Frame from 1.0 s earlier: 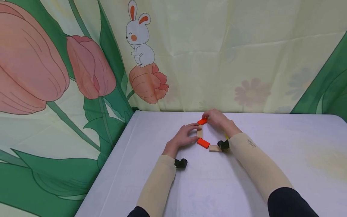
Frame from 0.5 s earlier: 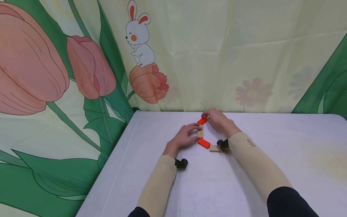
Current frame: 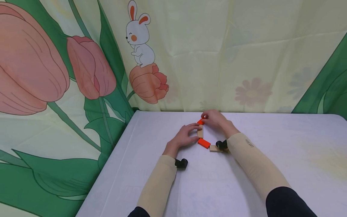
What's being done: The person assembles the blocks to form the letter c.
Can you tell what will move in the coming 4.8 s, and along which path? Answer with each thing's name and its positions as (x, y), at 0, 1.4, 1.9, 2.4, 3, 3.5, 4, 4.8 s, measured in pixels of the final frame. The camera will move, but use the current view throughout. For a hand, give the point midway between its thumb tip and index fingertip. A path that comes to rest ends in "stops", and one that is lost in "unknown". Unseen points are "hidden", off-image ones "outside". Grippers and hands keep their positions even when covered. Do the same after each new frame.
right hand: (204, 120) (212, 116) (218, 117) (221, 119) (221, 119) (219, 116) (216, 115) (213, 116)

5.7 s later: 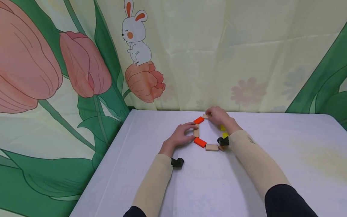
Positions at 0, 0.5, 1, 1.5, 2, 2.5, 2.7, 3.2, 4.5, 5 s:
yellow block: (223, 128) (223, 128) (223, 128) (223, 128) (223, 128) (223, 128) (223, 128) (223, 124) (219, 119) (218, 119)
right hand: (209, 116) (210, 116) (212, 117) (212, 117) (217, 115) (222, 118) (223, 121) (224, 126) (222, 122) (221, 121)

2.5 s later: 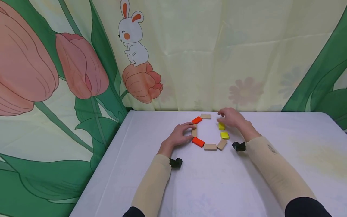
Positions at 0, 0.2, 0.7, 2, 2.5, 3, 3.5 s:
yellow block: (221, 127) (221, 127) (221, 124) (216, 119) stops
right hand: (220, 118) (221, 120) (222, 125) (220, 122) (219, 120) (221, 121) (222, 121)

